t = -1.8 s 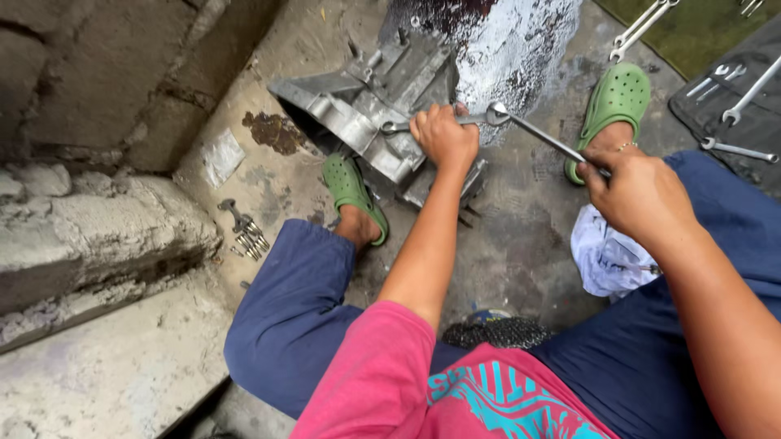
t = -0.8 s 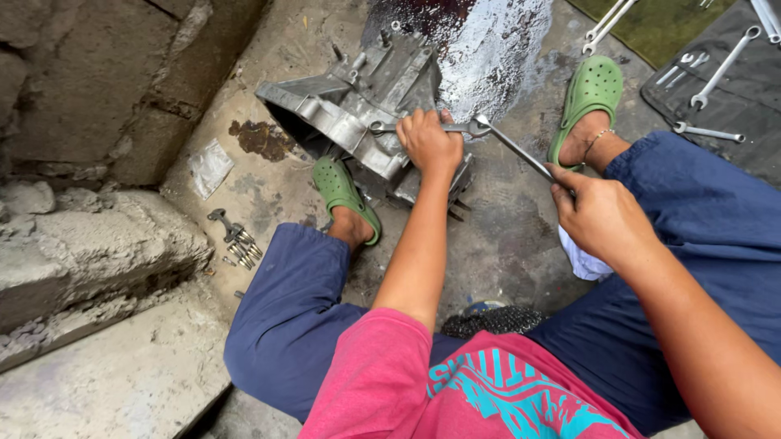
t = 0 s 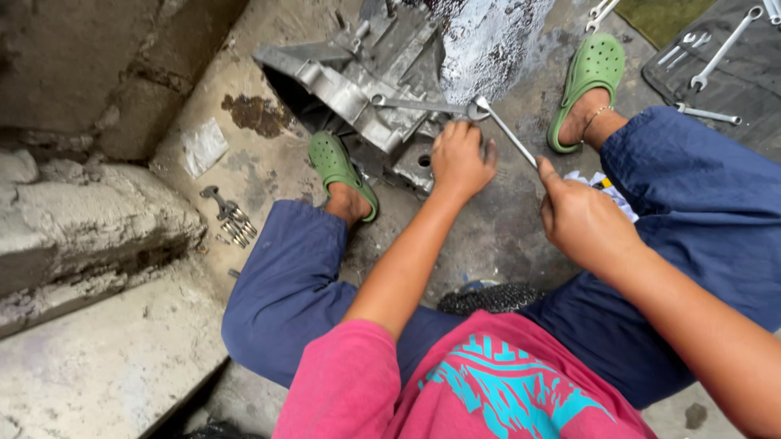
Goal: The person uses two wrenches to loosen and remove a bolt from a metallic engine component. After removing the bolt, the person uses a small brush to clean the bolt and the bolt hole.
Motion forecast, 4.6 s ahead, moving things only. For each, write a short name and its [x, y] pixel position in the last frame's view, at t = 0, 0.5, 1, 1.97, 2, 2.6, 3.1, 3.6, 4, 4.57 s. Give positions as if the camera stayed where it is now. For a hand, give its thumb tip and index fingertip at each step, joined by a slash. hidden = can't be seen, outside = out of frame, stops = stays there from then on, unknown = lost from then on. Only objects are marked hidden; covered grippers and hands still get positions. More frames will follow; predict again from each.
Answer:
silver combination wrench: [427, 106] [427, 106] [431, 94] [414, 66] [413, 65] [391, 69] [404, 67] [423, 91] [426, 90] [424, 79]
silver combination wrench: [526, 154] [532, 139] [533, 124] [518, 9] [514, 4] outside outside [538, 99] [538, 87] [539, 39]
gray metal gearbox housing: [364, 88] [364, 76] [364, 71] [360, 97] [359, 96] [356, 104] [357, 108] [364, 100] stops
left hand: [491, 142]/[474, 127] [468, 110]/[456, 85] [469, 103]/[459, 83] [464, 117]/[455, 105] [464, 117]/[455, 106] [466, 122]/[453, 113] [430, 40]/[414, 50] [454, 89]/[443, 83] [455, 87]/[443, 78] [443, 91]/[431, 65]
right hand: [546, 205]/[543, 161] [551, 176]/[550, 147] [544, 143]/[559, 143] [545, 7]/outside [542, 1]/outside outside outside [567, 128]/[575, 111] [558, 97]/[579, 102] [551, 49]/[576, 38]

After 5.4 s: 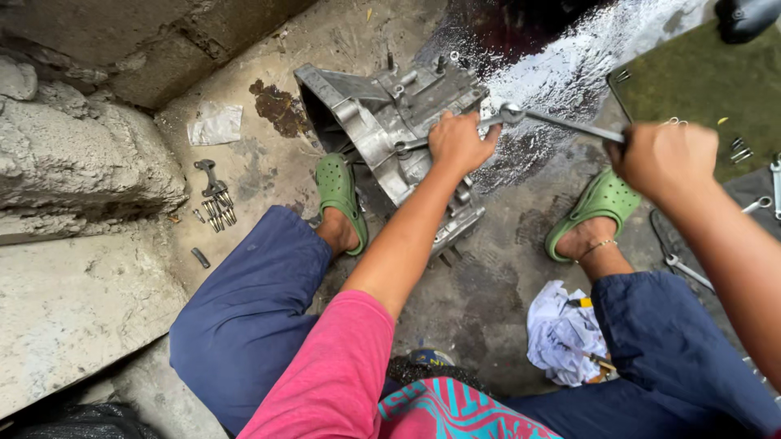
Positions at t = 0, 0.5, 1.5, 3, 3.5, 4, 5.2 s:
silver combination wrench: [458, 130] [461, 161] [442, 177] [453, 161] [450, 162] [444, 172] [437, 181]
silver combination wrench: [591, 129] [548, 251] [483, 284] [550, 235] [542, 247] [517, 265] [480, 281]
left hand: [500, 128]/[476, 129] [490, 189]/[474, 176] [479, 216]/[471, 206] [486, 180]/[486, 169] [478, 184]/[478, 173] [469, 196]/[467, 186] [471, 194]/[458, 192]
right hand: [604, 147]/[632, 153] [566, 300]/[573, 268] [465, 346]/[496, 299] [565, 278]/[566, 253] [556, 289]/[554, 255] [520, 326]/[529, 278] [458, 358]/[489, 299]

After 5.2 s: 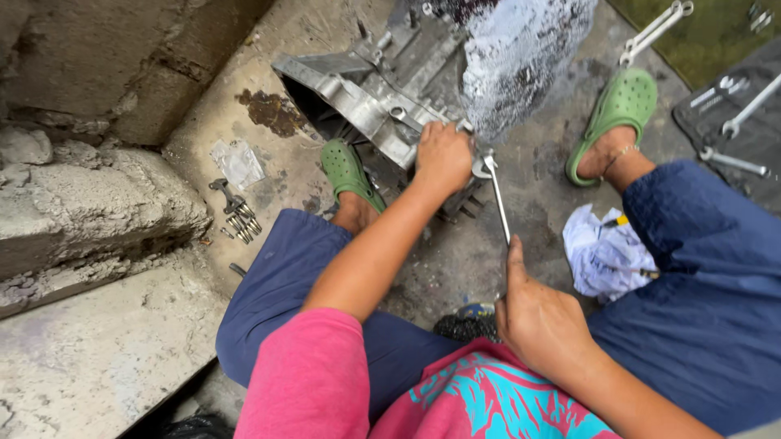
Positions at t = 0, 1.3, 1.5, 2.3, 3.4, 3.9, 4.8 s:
silver combination wrench: [439, 140] [459, 114] [452, 110] [452, 116] [454, 108] [456, 101] [457, 83]
silver combination wrench: [504, 223] [580, 149] [575, 146] [564, 157] [569, 146] [582, 116] [579, 45]
left hand: [476, 142]/[462, 145] [495, 132]/[491, 110] [487, 123]/[485, 110] [490, 109]/[480, 116] [503, 142]/[491, 124] [500, 151]/[490, 142] [531, 145]/[514, 112]
right hand: [501, 304]/[518, 238] [610, 194]/[607, 164] [604, 188]/[595, 159] [599, 198]/[587, 165] [583, 176]/[588, 155] [588, 139]/[616, 131] [614, 51]/[630, 51]

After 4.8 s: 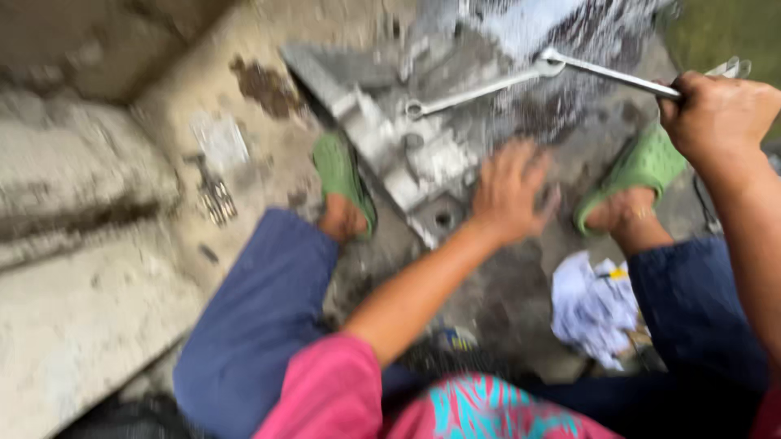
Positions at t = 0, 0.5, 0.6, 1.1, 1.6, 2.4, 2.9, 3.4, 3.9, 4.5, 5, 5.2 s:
silver combination wrench: [483, 89] [483, 124] [484, 131] [473, 130] [467, 134] [459, 139] [465, 136] [457, 146] [463, 142] [472, 130] [469, 106] [460, 96]
silver combination wrench: [631, 80] [592, 223] [590, 232] [575, 240] [551, 270] [521, 277] [536, 272] [514, 276] [536, 272] [600, 209] [612, 94] [592, 50]
left hand: [555, 189]/[545, 147] [522, 159]/[513, 145] [521, 166]/[511, 158] [509, 165]/[499, 158] [494, 180]/[499, 158] [481, 187]/[482, 167] [513, 165]/[496, 167] [509, 169]/[485, 181] [514, 154]/[494, 169] [525, 127]/[514, 119] [520, 100]/[510, 40] [519, 74]/[498, 10]
right hand: [667, 97]/[685, 102] [606, 277]/[617, 273] [604, 289]/[614, 286] [587, 291]/[591, 276] [542, 335]/[568, 274] [499, 359]/[529, 289] [523, 343]/[550, 282] [507, 353]/[523, 293] [530, 343]/[545, 282] [619, 253]/[611, 208] [635, 116]/[648, 100] [609, 60]/[642, 45]

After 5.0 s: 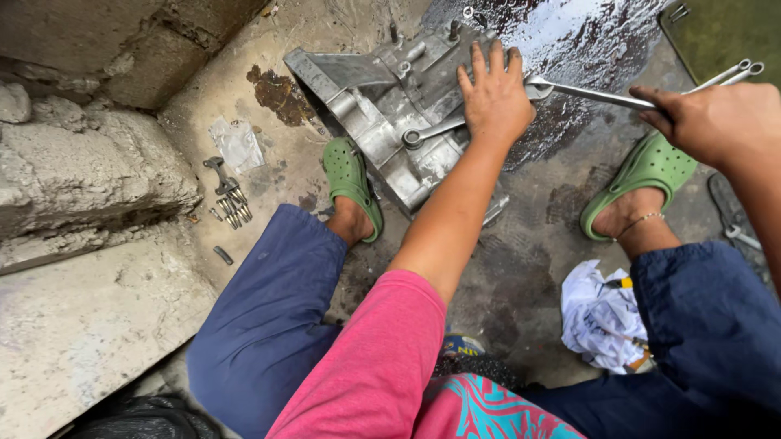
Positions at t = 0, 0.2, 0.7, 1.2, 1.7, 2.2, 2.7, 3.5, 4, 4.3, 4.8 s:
silver combination wrench: [476, 113] [467, 104] [466, 93] [477, 124] [466, 154] [461, 162] [462, 169] [505, 135] [469, 147] [474, 152] [469, 156]
silver combination wrench: [616, 99] [595, 57] [610, 53] [611, 157] [529, 272] [502, 282] [488, 290] [657, 188] [577, 227] [564, 247] [524, 269]
left hand: [523, 106]/[512, 49] [522, 81]/[499, 20] [535, 72]/[508, 78] [532, 129]/[520, 123] [521, 200]/[495, 178] [510, 213]/[489, 191] [512, 229]/[484, 200] [570, 155]/[549, 136] [520, 158]/[501, 157] [528, 162]/[505, 163] [485, 203]/[485, 186]
right hand: [640, 121]/[654, 105] [612, 66]/[646, 51] [634, 66]/[667, 61] [631, 194]/[638, 186] [519, 317]/[547, 267] [470, 344]/[518, 287] [454, 364]/[504, 297] [676, 249]/[675, 190] [596, 279]/[595, 249] [565, 316]/[582, 254] [511, 350]/[539, 279]

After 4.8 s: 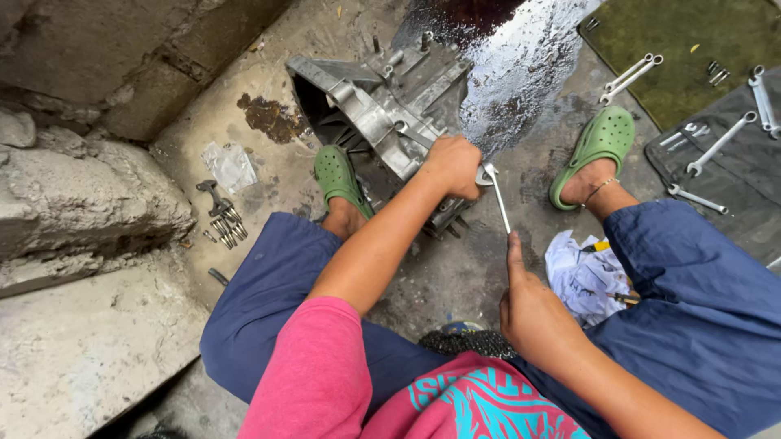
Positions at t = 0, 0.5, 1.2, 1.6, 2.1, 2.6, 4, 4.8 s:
silver combination wrench: [444, 151] [448, 153] [447, 124] [437, 107] [443, 137] [441, 149] [444, 153] [437, 109]
silver combination wrench: [506, 226] [515, 220] [565, 114] [537, 62] [532, 197] [505, 234] [506, 233] [540, 65]
left hand: [464, 190]/[461, 175] [496, 178]/[480, 172] [489, 115]/[484, 114] [476, 89]/[469, 87] [480, 160]/[484, 148] [485, 176]/[471, 172] [491, 172]/[481, 166] [489, 78]/[467, 51]
right hand: [507, 300]/[520, 231] [519, 296]/[524, 221] [585, 135]/[566, 103] [565, 55]/[568, 50] [552, 246]/[541, 243] [497, 297]/[495, 260] [505, 300]/[513, 260] [554, 65]/[556, 48]

